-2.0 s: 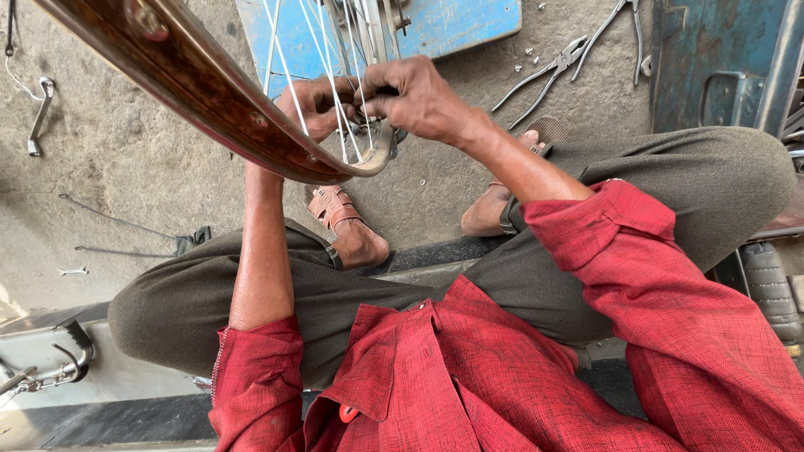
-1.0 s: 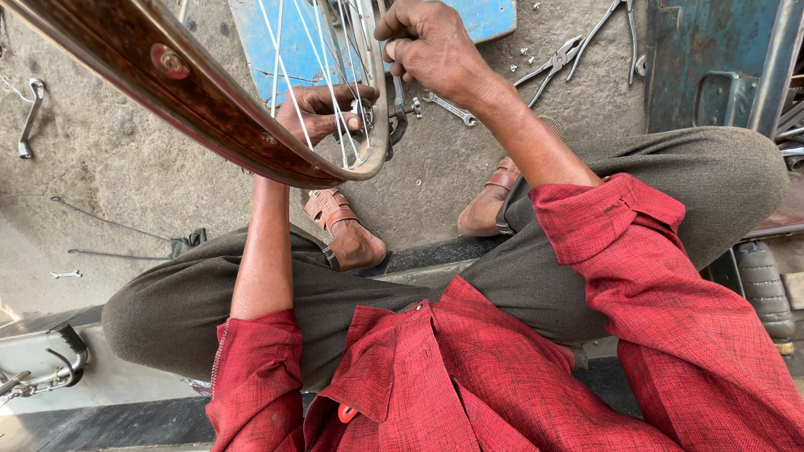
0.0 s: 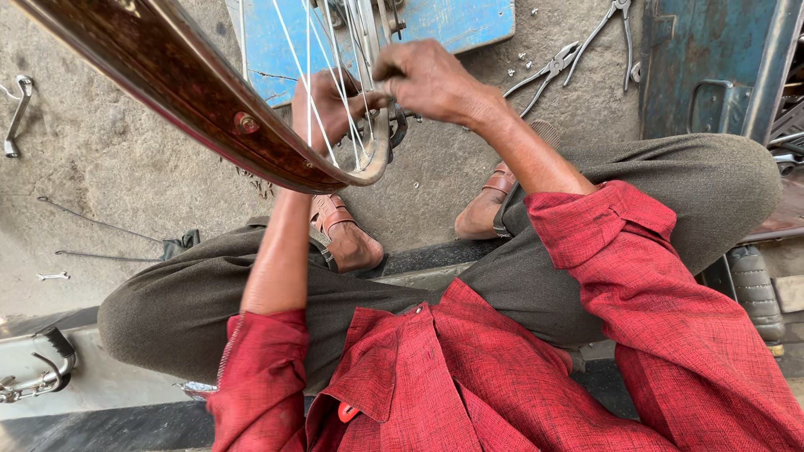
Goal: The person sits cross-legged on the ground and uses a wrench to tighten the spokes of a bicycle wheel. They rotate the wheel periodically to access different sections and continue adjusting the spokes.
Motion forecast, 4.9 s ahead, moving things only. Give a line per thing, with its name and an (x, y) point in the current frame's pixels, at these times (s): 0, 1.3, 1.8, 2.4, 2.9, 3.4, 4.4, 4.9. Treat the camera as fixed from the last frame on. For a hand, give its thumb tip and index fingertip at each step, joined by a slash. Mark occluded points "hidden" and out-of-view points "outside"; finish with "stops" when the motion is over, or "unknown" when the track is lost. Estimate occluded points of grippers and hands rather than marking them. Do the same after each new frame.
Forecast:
spoked metal bicycle wheel: (245, 88) (252, 83) (260, 88) (254, 73) (231, 62) (213, 57) (228, 103) (279, 106)
small round spoke wrench: hidden (415, 47) (422, 45) (426, 40) (424, 43) (436, 23) hidden hidden
left hand: (377, 101)/(357, 96) (171, 86)/(131, 17) (304, 161)/(327, 136) (237, 116)/(263, 73) (313, 148)/(304, 120) (316, 151)/(316, 131) (346, 125)/(335, 109) (329, 134)/(337, 119)
right hand: (397, 85)/(384, 81) (424, 51)/(408, 39) (434, 46)/(415, 36) (438, 41)/(418, 31) (444, 39)/(426, 35) (442, 23)/(427, 12) (402, 90)/(428, 101) (403, 95)/(432, 103)

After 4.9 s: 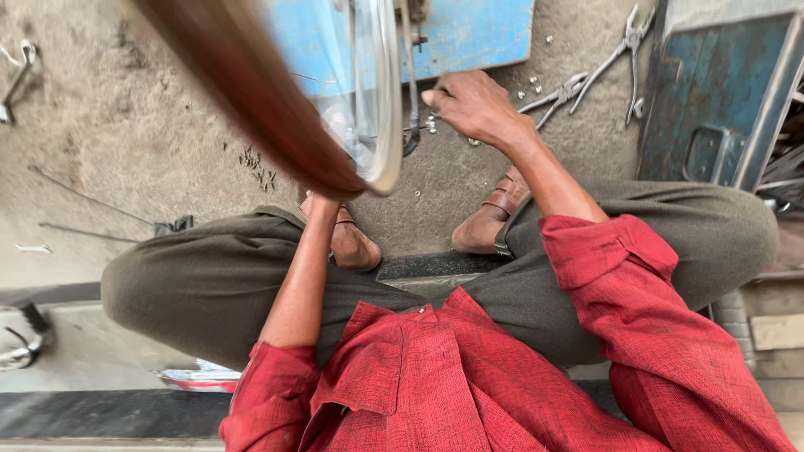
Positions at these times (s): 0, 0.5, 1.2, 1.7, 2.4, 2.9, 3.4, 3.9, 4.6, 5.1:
spoked metal bicycle wheel: (295, 88) (481, 89) (474, 76) (546, 24) (438, 38) (439, 28) (441, 22) (433, 41) (435, 45) (460, 31)
left hand: (343, 123)/(350, 110) (316, 105)/(330, 100) (329, 87)/(361, 90) (354, 75)/(381, 81) (355, 74)/(380, 73) (354, 76)/(370, 68) stops
right hand: (426, 94)/(451, 107) (441, 133)/(443, 119) (394, 186)/(392, 154) (440, 97)/(456, 125) (398, 169)/(391, 143) (390, 181)/(383, 146) (384, 178)/(385, 145) (381, 172)/(377, 146) (381, 170)/(380, 145) (401, 159)/(394, 138)

